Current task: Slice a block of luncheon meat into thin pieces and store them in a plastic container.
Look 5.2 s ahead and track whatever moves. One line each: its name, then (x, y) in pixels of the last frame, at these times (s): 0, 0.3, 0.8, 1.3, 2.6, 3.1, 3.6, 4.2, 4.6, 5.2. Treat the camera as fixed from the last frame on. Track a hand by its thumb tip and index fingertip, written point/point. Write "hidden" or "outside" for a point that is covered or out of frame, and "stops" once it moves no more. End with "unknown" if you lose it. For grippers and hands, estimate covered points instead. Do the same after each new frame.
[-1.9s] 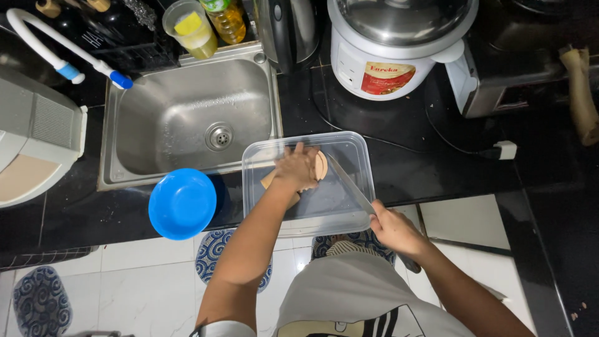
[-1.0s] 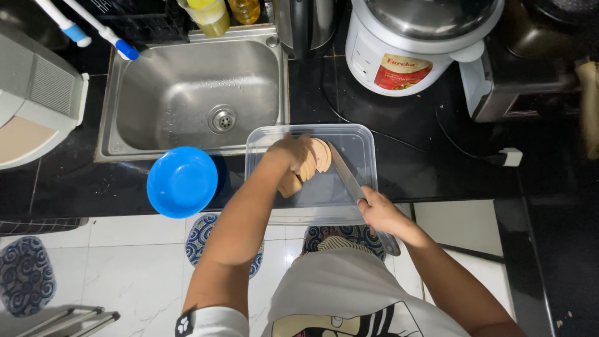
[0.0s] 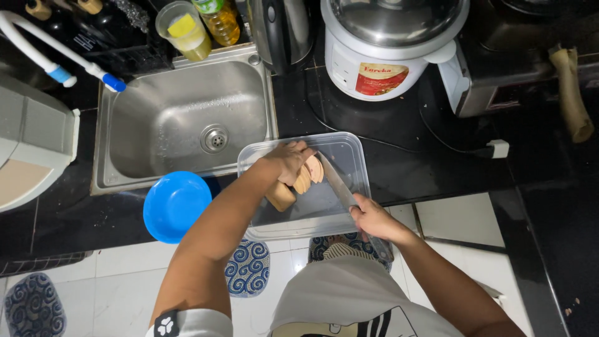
kitchen knife: (351, 202) (355, 201) (357, 201) (354, 196) (330, 212) (322, 213) (320, 212) (315, 204) (311, 203) (310, 201)
stack of luncheon meat slices: (308, 172) (306, 177) (323, 167) (327, 164) (321, 162) stops
block of luncheon meat: (280, 196) (280, 196) (280, 196) (280, 196) (264, 197) (265, 197) (264, 192) (258, 181) (257, 176) (262, 181)
left hand: (293, 178)/(311, 156) (289, 179)/(310, 165) (309, 173)/(327, 157) (337, 181)/(327, 146) (291, 212)/(272, 171) (290, 197)/(279, 175) stops
right hand: (351, 208)/(352, 199) (356, 210)/(359, 201) (355, 210)/(359, 199) (356, 206)/(358, 199) (335, 229)/(335, 219) (329, 229)/(330, 210) (328, 226)/(327, 209) (321, 220)/(323, 204) (317, 216)/(320, 204) (314, 213)/(315, 206)

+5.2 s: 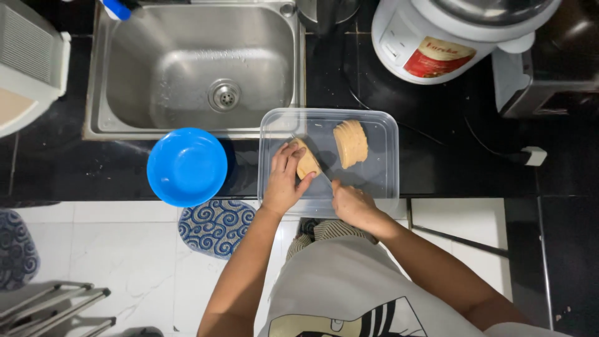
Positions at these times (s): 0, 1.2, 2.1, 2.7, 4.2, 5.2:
kitchen knife: (332, 184) (332, 189) (361, 205) (355, 203) (363, 210) (340, 199)
left hand: (315, 174)/(303, 151) (315, 176)/(314, 151) (314, 178)/(299, 139) (310, 179)/(305, 149) (310, 178)/(307, 148) (309, 178)/(300, 153)
right hand: (337, 198)/(336, 189) (335, 205)/(321, 173) (372, 228)/(365, 202) (366, 224)/(362, 202) (373, 240)/(362, 201) (348, 214)/(331, 182)

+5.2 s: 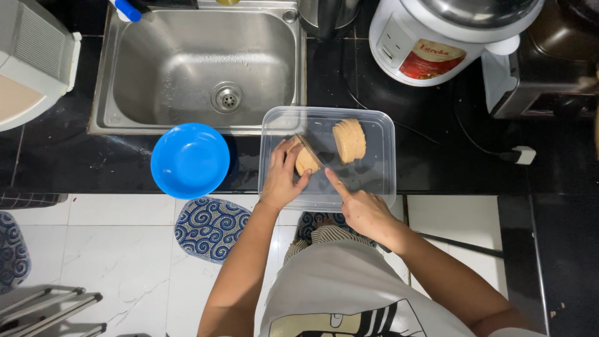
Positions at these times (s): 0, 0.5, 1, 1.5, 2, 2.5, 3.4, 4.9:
kitchen knife: (341, 189) (334, 182) (328, 178) (329, 181) (336, 187) (337, 188) (342, 190) (335, 185)
right hand: (348, 204)/(332, 173) (339, 195)/(327, 172) (333, 193)/(318, 167) (333, 194)/(319, 165) (339, 199)/(342, 189) (338, 200)/(340, 191) (343, 204)/(345, 194) (340, 203)/(343, 186)

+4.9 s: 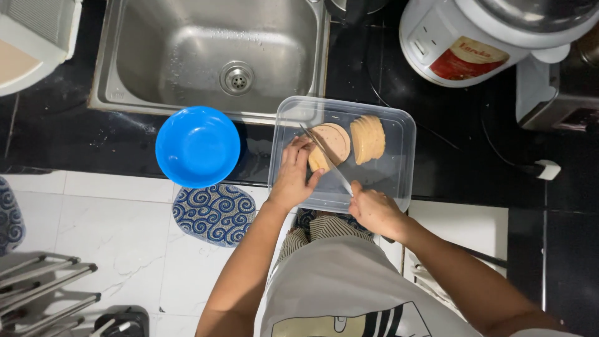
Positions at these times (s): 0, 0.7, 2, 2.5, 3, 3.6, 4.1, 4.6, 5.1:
kitchen knife: (347, 185) (345, 186) (363, 200) (357, 196) (346, 187) stops
right hand: (351, 205)/(355, 187) (347, 203)/(351, 184) (370, 222)/(373, 208) (364, 216)/(366, 198) (352, 206)/(353, 188) (354, 204)/(357, 190) stops

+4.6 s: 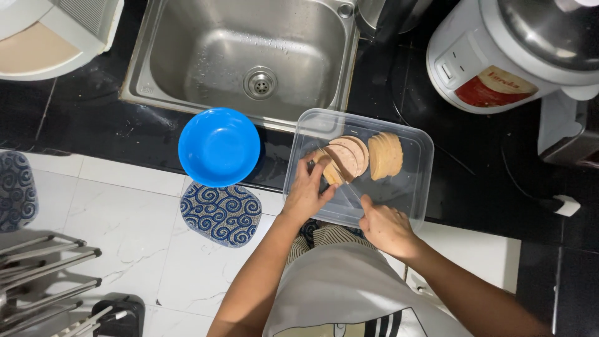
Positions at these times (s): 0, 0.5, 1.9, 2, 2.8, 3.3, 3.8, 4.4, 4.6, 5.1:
kitchen knife: (359, 200) (360, 199) (359, 198) (357, 198) (361, 201) (354, 202) (355, 196) (362, 202) (370, 214) (394, 233)
right hand: (367, 219)/(367, 207) (370, 220)/(367, 203) (365, 212)/(362, 198) (363, 211)/(360, 198) (362, 215)/(362, 204) (355, 219)/(359, 203) (357, 210)/(360, 196) (363, 222)/(363, 208) (373, 228)/(374, 214) (411, 257)/(406, 237)

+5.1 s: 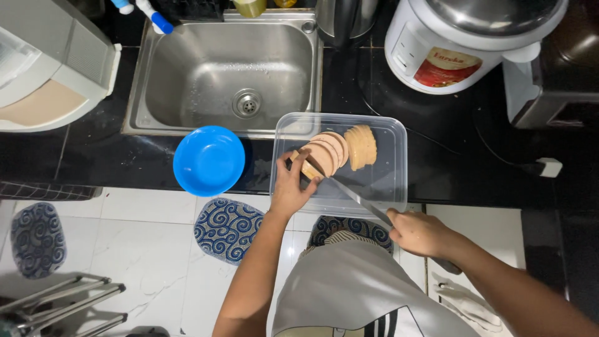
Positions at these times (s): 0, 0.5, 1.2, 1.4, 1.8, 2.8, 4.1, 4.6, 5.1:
kitchen knife: (379, 213) (361, 202) (351, 202) (347, 199) (340, 193) (336, 191) (369, 202) (346, 196) (343, 193)
right hand: (397, 233)/(392, 217) (368, 217)/(351, 183) (356, 212)/(336, 181) (354, 210)/(334, 181) (345, 207)/(328, 179) (340, 205)/(324, 175) (382, 225)/(378, 207) (354, 211)/(353, 197) (351, 208)/(348, 191)

